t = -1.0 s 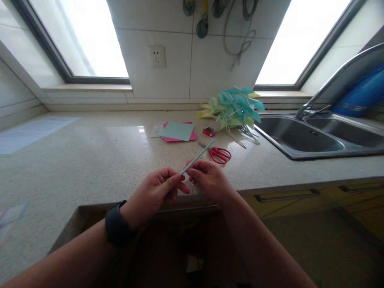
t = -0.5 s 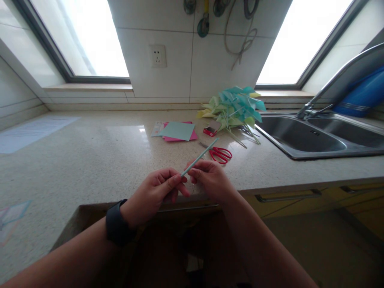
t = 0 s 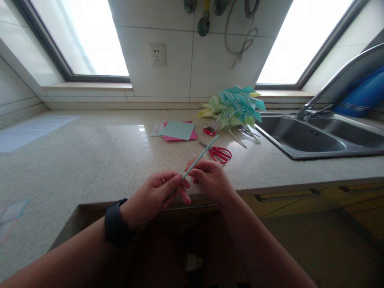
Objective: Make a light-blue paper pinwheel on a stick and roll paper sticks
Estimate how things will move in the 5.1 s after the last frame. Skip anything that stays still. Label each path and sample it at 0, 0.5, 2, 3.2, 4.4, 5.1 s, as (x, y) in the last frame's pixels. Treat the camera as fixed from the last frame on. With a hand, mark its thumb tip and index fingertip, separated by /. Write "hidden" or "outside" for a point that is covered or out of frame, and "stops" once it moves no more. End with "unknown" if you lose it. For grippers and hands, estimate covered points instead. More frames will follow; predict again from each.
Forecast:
light-blue rolled paper stick: (190, 170) (189, 183) (193, 187) (184, 177) (177, 170) (183, 149)
red-handled scissors: (217, 153) (217, 153) (217, 153) (217, 153) (216, 151) (217, 142)
small clear tape roll: hidden (203, 157) (203, 157) (199, 160) (215, 138) hidden
left hand: (186, 175)/(189, 188) (191, 186)/(192, 200) (196, 190)/(199, 202) (187, 179)/(189, 182) (181, 167)/(183, 173) (179, 152)/(178, 145)
right hand: (186, 172)/(187, 174) (190, 178)/(189, 180) (192, 179)/(189, 183) (202, 160)/(199, 157) (213, 147)/(213, 141) (212, 148)/(213, 143)

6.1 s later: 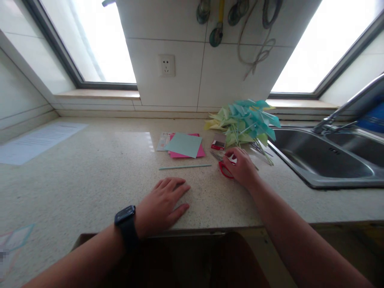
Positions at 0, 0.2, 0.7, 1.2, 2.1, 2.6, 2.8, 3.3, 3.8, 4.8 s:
light-blue square paper sheet: (184, 145) (184, 145) (184, 145) (187, 158) (187, 201) (189, 198) (189, 199) (190, 192) (191, 189) (192, 200)
left hand: (187, 206)/(192, 189) (187, 203)/(192, 190) (187, 203)/(193, 190) (160, 161)/(183, 173) (176, 189)/(184, 177) (179, 189)/(186, 180) (179, 190)/(187, 180) (180, 195)/(187, 183) (184, 196)/(189, 185) (184, 192)/(185, 185)
right hand: (225, 157)/(225, 157) (210, 157)/(209, 154) (193, 158)/(192, 151) (210, 176)/(205, 174) (206, 236)/(203, 220) (212, 218)/(200, 214) (211, 218)/(202, 218) (199, 182)/(200, 183) (193, 179)/(196, 172) (193, 184)/(194, 180)

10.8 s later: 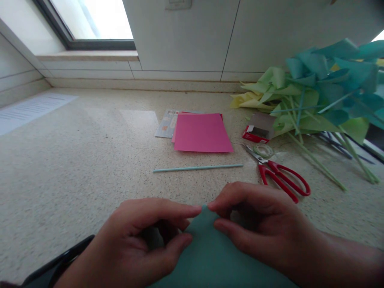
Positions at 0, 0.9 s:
left hand: (182, 235)/(198, 212) (185, 236)/(197, 224)
right hand: (214, 221)/(209, 214) (211, 233)/(208, 225)

